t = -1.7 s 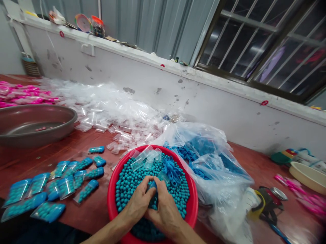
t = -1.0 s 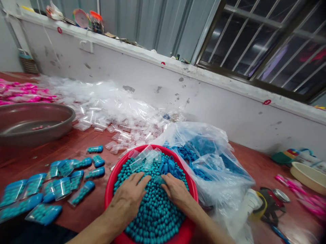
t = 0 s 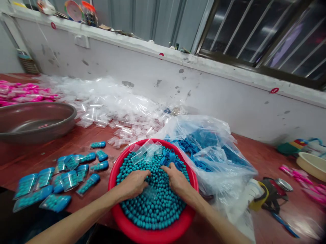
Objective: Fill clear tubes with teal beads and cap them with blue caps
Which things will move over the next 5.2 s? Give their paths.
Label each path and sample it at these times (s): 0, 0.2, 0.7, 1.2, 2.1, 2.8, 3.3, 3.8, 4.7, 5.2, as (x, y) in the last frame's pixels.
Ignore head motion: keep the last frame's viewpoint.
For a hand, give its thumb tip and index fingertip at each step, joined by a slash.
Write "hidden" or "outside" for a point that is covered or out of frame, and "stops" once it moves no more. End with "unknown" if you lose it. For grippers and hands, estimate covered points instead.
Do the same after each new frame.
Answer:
clear plastic tube: (150, 191) (152, 191) (156, 192) (166, 192) (157, 186) (151, 185) (152, 187) (154, 189) (153, 190) (152, 188)
blue cap: hidden hidden hidden hidden hidden (166, 168) (154, 175) (157, 178) (156, 181) (153, 178)
left hand: (145, 184)/(151, 179) (148, 188)/(153, 183) (151, 194)/(156, 191) (177, 190)/(176, 191) (163, 185)/(162, 187) (155, 180)/(154, 180) (156, 185)/(155, 184) (156, 188)/(158, 179) (156, 183)/(157, 176) (155, 184)/(157, 171)
right hand: (170, 175)/(161, 171) (172, 172)/(164, 165) (175, 174)/(170, 168) (176, 180)/(171, 181) (166, 185)/(159, 185) (164, 176)/(164, 177) (159, 178)/(154, 175) (161, 182)/(155, 173) (161, 188)/(155, 179) (144, 208)/(153, 171)

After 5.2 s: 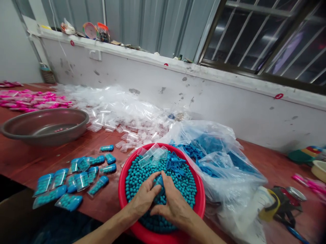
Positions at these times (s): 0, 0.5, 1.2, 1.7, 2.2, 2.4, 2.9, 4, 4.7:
clear plastic tube: (159, 190) (157, 193) (81, 184) stops
blue cap: (160, 181) (156, 180) (82, 176) stops
clear plastic tube: hidden hidden (157, 155) (155, 165) (157, 196) (161, 200) (160, 191) (159, 192) (153, 189)
blue cap: hidden hidden hidden hidden hidden hidden hidden (163, 183) (156, 180)
left hand: (163, 186)/(164, 173) (161, 184)/(164, 178) (135, 166)/(138, 159) (146, 176)/(150, 173) (146, 190)/(155, 184) (152, 204)/(165, 196) (162, 187)/(161, 188) (161, 189)/(162, 186) (159, 181)/(159, 177)
right hand: (152, 209)/(160, 174) (151, 201)/(157, 173) (158, 165)/(155, 165) (157, 171)/(156, 166) (161, 200)/(162, 202) (160, 194)/(164, 196) (171, 198)/(171, 199) (166, 187)/(161, 181) (163, 188)/(156, 180)

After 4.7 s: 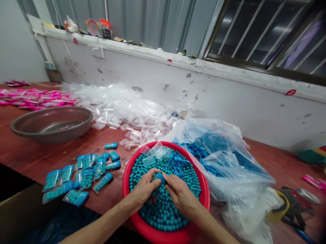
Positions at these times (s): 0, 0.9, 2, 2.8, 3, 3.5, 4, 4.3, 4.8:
clear plastic tube: (156, 187) (158, 188) (102, 170) stops
blue cap: (160, 178) (158, 178) (106, 163) stops
clear plastic tube: hidden hidden (155, 175) (168, 192) (166, 189) (167, 192) (169, 181) (169, 184) (167, 188)
left hand: (163, 179)/(163, 176) (162, 181)/(165, 175) (143, 178)/(150, 172) (169, 191)/(176, 190) (165, 183)/(169, 187) (168, 189)/(167, 189) (170, 174)/(168, 173) (172, 177)/(170, 172) (172, 184)/(173, 182)
right hand: (167, 186)/(160, 178) (152, 198)/(158, 172) (158, 179)/(157, 177) (163, 188)/(165, 193) (168, 188)/(169, 194) (170, 190)/(166, 186) (176, 176)/(171, 177) (172, 182)/(168, 175) (175, 185)/(177, 188)

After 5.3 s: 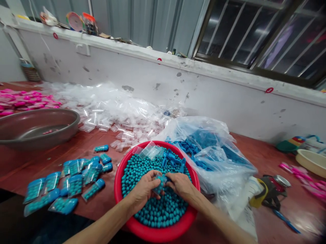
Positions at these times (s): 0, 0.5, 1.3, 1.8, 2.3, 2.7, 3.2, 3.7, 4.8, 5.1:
clear plastic tube: (159, 184) (160, 188) (159, 190) (158, 186) (155, 189) (124, 174) (99, 172) hidden hidden hidden
blue cap: (168, 179) (163, 179) (160, 182) (160, 177) (155, 178) (128, 167) (101, 165) hidden hidden hidden
clear plastic tube: hidden hidden hidden hidden hidden (137, 151) (135, 148) (152, 187) (154, 187) (156, 187)
left hand: (163, 180)/(161, 176) (163, 182)/(162, 179) (162, 182)/(162, 178) (162, 180)/(161, 172) (161, 179)/(161, 179) (129, 168)/(130, 161) (110, 175)/(117, 164) (112, 174)/(119, 164) (157, 187)/(159, 183) (160, 184)/(160, 182)
right hand: (169, 182)/(167, 180) (165, 179)/(160, 178) (167, 189)/(162, 191) (156, 192)/(158, 169) (149, 201)/(154, 170) (154, 188)/(156, 165) (137, 152)/(132, 148) (153, 183)/(149, 183) (158, 192)/(158, 192) (167, 164)/(162, 164)

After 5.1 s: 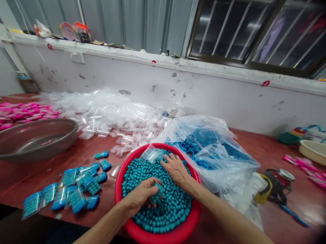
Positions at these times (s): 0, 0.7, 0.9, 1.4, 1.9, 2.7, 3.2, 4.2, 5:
clear plastic tube: (157, 192) (157, 191) (157, 191) (155, 193) (157, 193) (154, 192) (129, 178) (83, 206) (83, 206)
blue cap: (167, 160) (162, 183) (160, 182) (158, 184) (159, 186) (154, 183) (134, 172) (90, 210) (90, 210)
clear plastic tube: hidden hidden hidden hidden hidden hidden hidden (162, 179) (159, 173)
left hand: (161, 188)/(162, 186) (160, 185)/(159, 181) (160, 186)/(160, 179) (159, 187)/(159, 182) (161, 188)/(160, 184) (157, 186)/(158, 181) (132, 174)/(133, 168) (148, 185)/(151, 188) (148, 174)/(151, 172)
right hand: (167, 166)/(163, 167) (164, 185)/(158, 179) (163, 186)/(158, 183) (162, 187)/(155, 192) (164, 181)/(162, 177) (147, 205)/(151, 181) (153, 189)/(152, 170) (167, 179)/(166, 181) (162, 177)/(159, 176)

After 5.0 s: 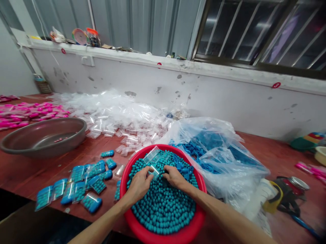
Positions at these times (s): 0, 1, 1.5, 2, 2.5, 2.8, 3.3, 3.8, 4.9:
clear plastic tube: (162, 174) (166, 188) (168, 190) (163, 187) (161, 188) (160, 188) (160, 190) (159, 192) (160, 190)
blue cap: hidden hidden hidden hidden (177, 173) (167, 178) (163, 181) (162, 183) (162, 180)
left hand: (152, 175)/(154, 172) (163, 191)/(164, 190) (173, 186)/(171, 185) (163, 180)/(164, 181) (163, 181)/(163, 180) (164, 183)/(162, 180) (166, 187)/(166, 179) (166, 187)/(165, 178) (164, 186)/(165, 173)
right hand: (165, 178)/(163, 177) (170, 182)/(167, 180) (171, 179)/(165, 177) (173, 208)/(171, 211) (183, 178)/(181, 181) (169, 186)/(166, 178) (167, 180)/(166, 187) (167, 189)/(163, 194) (156, 211)/(161, 175)

